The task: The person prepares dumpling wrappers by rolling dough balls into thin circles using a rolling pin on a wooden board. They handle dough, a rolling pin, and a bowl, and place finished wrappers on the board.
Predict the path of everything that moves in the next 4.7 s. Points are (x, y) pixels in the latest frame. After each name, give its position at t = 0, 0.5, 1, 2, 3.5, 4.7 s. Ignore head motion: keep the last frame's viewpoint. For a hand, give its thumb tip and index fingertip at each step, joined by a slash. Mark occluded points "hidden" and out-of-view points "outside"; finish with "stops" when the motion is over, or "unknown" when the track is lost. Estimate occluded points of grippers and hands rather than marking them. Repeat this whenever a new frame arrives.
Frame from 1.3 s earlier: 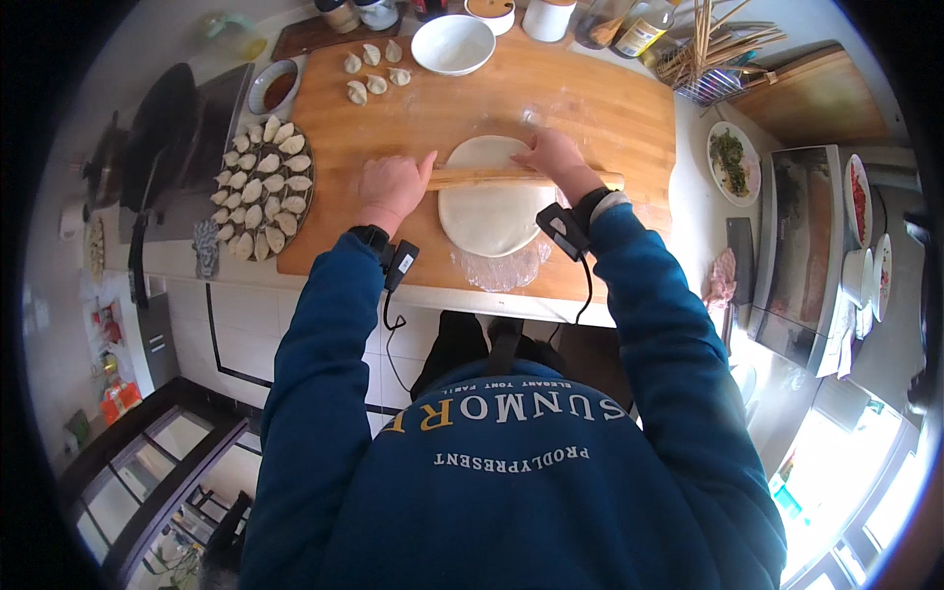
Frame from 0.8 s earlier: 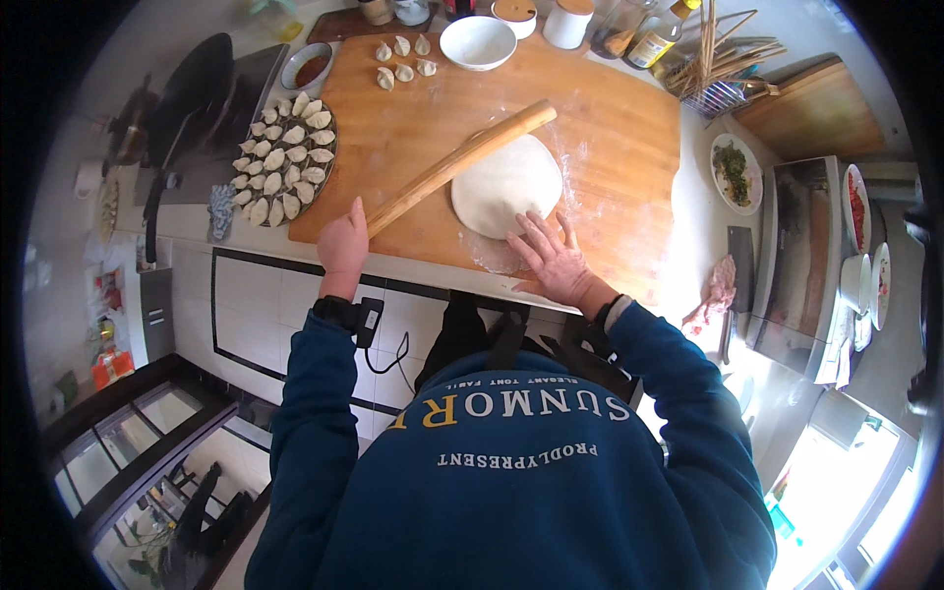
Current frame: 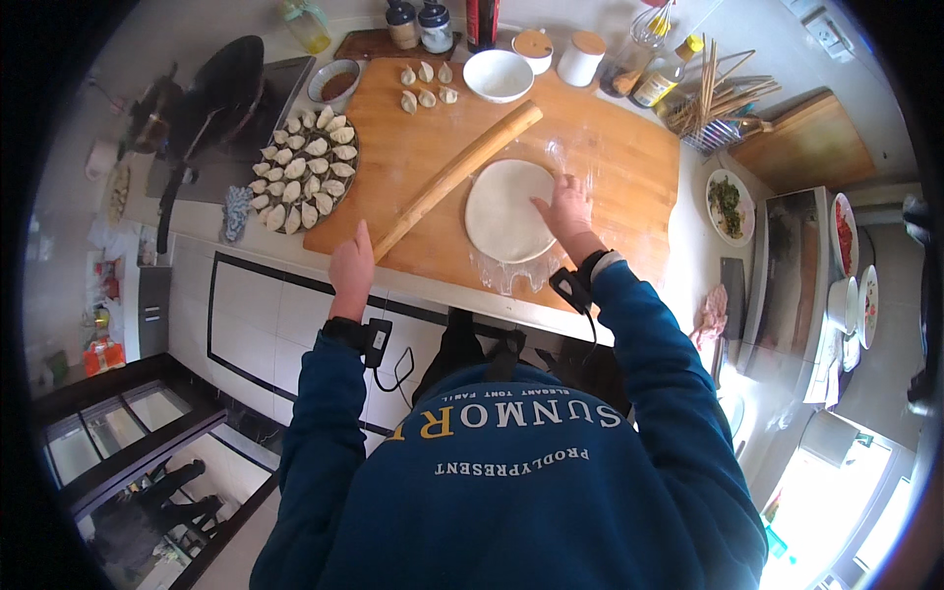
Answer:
long wooden rolling pin: (454, 174) (425, 164) (420, 164) (519, 211) (515, 158) (520, 221)
round flat dough sheet: (512, 211) (516, 214) (488, 226) (515, 220) stops
left hand: (362, 222)/(362, 252) (349, 230)/(358, 255) (353, 239)/(367, 268) (440, 215)/(432, 245) (465, 127)/(453, 119) (466, 207)/(447, 209)
right hand: (532, 204)/(552, 176) (542, 213)/(551, 203) (509, 244)/(511, 234) (582, 239)/(582, 236) (563, 125)/(575, 118) (564, 218)/(573, 211)

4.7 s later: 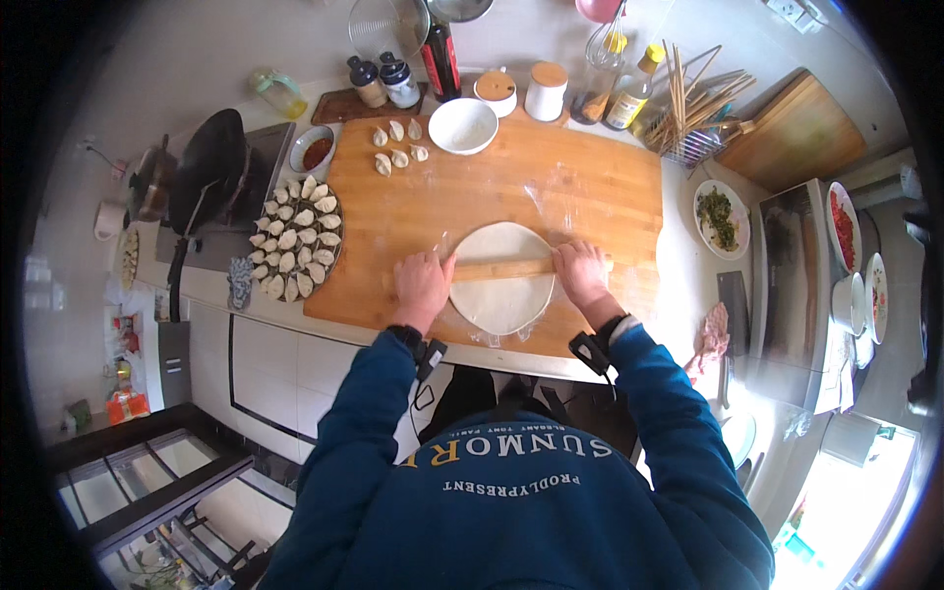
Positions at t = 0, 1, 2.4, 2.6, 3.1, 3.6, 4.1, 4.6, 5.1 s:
long wooden rolling pin: (504, 270) (493, 214) (510, 265) (510, 235) (510, 233) (505, 185) (518, 270) (513, 240) (514, 235)
left hand: (450, 263)/(432, 267) (440, 196)/(421, 196) (452, 265)/(432, 244) (442, 207)/(432, 197) (447, 212)/(430, 202) (437, 161)/(428, 172) (443, 254)/(428, 254) (444, 210)/(432, 201) (452, 223)/(439, 206)
right hand: (549, 260)/(558, 251) (523, 176)/(536, 171) (562, 246)/(575, 226) (555, 201)/(568, 191) (546, 210)/(559, 196) (529, 134)/(541, 138) (561, 257)/(567, 255) (565, 206)/(576, 198) (544, 220)/(557, 204)

